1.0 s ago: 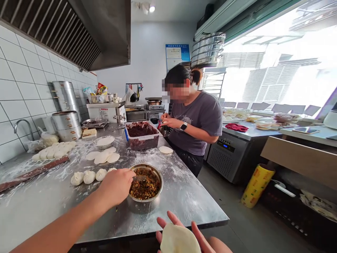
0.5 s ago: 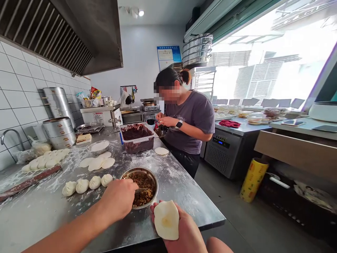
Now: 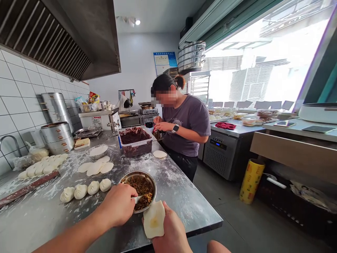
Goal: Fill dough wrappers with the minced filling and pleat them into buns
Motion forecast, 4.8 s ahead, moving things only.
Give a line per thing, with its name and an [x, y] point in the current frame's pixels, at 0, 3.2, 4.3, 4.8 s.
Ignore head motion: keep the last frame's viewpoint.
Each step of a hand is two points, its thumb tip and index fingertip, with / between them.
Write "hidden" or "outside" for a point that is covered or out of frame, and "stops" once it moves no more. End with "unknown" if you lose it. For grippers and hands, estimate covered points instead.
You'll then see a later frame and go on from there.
round dough wrapper: hidden [168, 241] [162, 220] outside
left hand: [134, 198]/[136, 206] [129, 196]/[131, 201] [139, 217]/[154, 209] unknown

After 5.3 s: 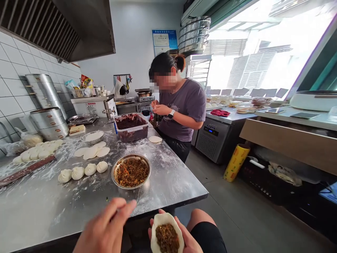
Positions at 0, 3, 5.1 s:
round dough wrapper: [167, 236] [146, 190] outside
left hand: [122, 203]/[136, 190] [101, 205]/[111, 184] unknown
right hand: [168, 212]/[159, 210] [154, 176]/[146, 172] outside

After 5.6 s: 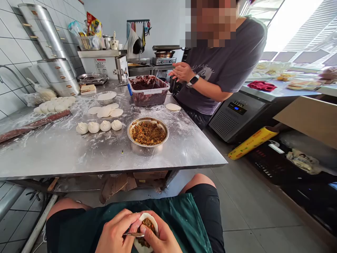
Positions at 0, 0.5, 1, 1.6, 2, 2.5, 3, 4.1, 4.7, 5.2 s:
metal filling spatula: [132, 234] [140, 242] [142, 247] [144, 242] [140, 245] [137, 237] [139, 243] [141, 241] [142, 241] hidden
left hand: [137, 221]/[144, 217] [136, 225]/[142, 221] [136, 229]/[143, 220] [134, 224]/[142, 219] [133, 227]/[141, 226] [135, 222]/[140, 217] [131, 223]/[140, 220] [132, 221]/[141, 218] [130, 223]/[141, 214] [135, 224]/[142, 221]
right hand: [143, 223]/[138, 221] [138, 228]/[140, 231] [140, 239]/[139, 233] [139, 224]/[139, 225] [142, 232]/[139, 228] [145, 219]/[137, 216] [139, 220]/[137, 219] [140, 220]/[135, 219] [144, 217]/[136, 217] [140, 220]/[134, 222]

